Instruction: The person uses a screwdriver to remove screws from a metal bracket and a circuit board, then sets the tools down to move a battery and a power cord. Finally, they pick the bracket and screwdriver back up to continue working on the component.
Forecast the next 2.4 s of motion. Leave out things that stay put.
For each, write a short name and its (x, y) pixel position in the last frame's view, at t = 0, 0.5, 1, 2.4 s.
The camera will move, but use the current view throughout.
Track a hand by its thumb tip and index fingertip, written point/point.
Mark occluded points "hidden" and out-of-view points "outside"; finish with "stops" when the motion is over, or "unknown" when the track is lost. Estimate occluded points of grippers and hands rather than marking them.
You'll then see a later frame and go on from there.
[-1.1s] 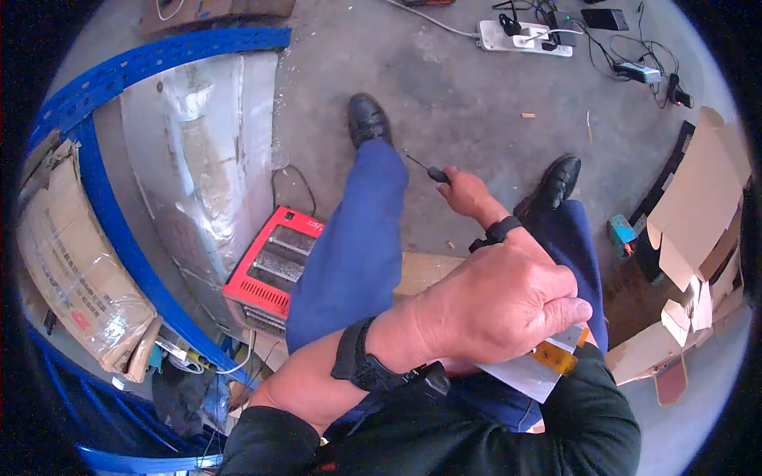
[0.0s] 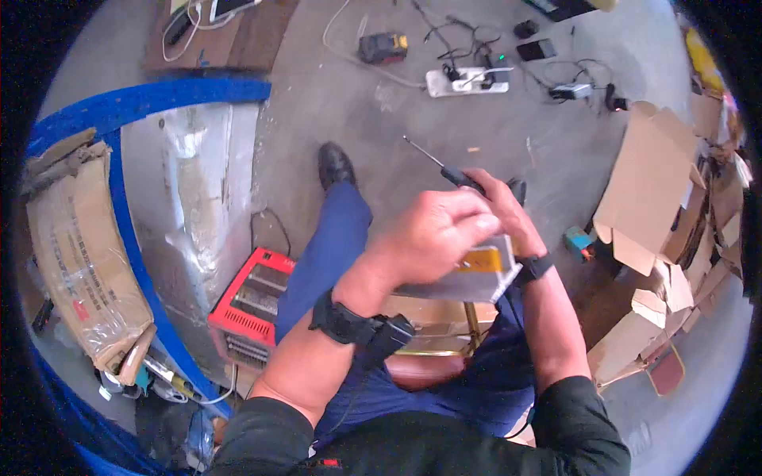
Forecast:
black-handled screwdriver: (448, 170) (523, 195) (524, 204) (569, 208)
metal bracket with circuit board: (474, 271) (429, 211) (452, 212) (516, 263)
left hand: (491, 225)/(490, 230) (436, 151)/(446, 137) (456, 159)/(467, 152) (532, 217)/(530, 231)
right hand: (466, 192)/(465, 173) (552, 234)/(540, 200) (558, 240)/(540, 208) (538, 228)/(540, 219)

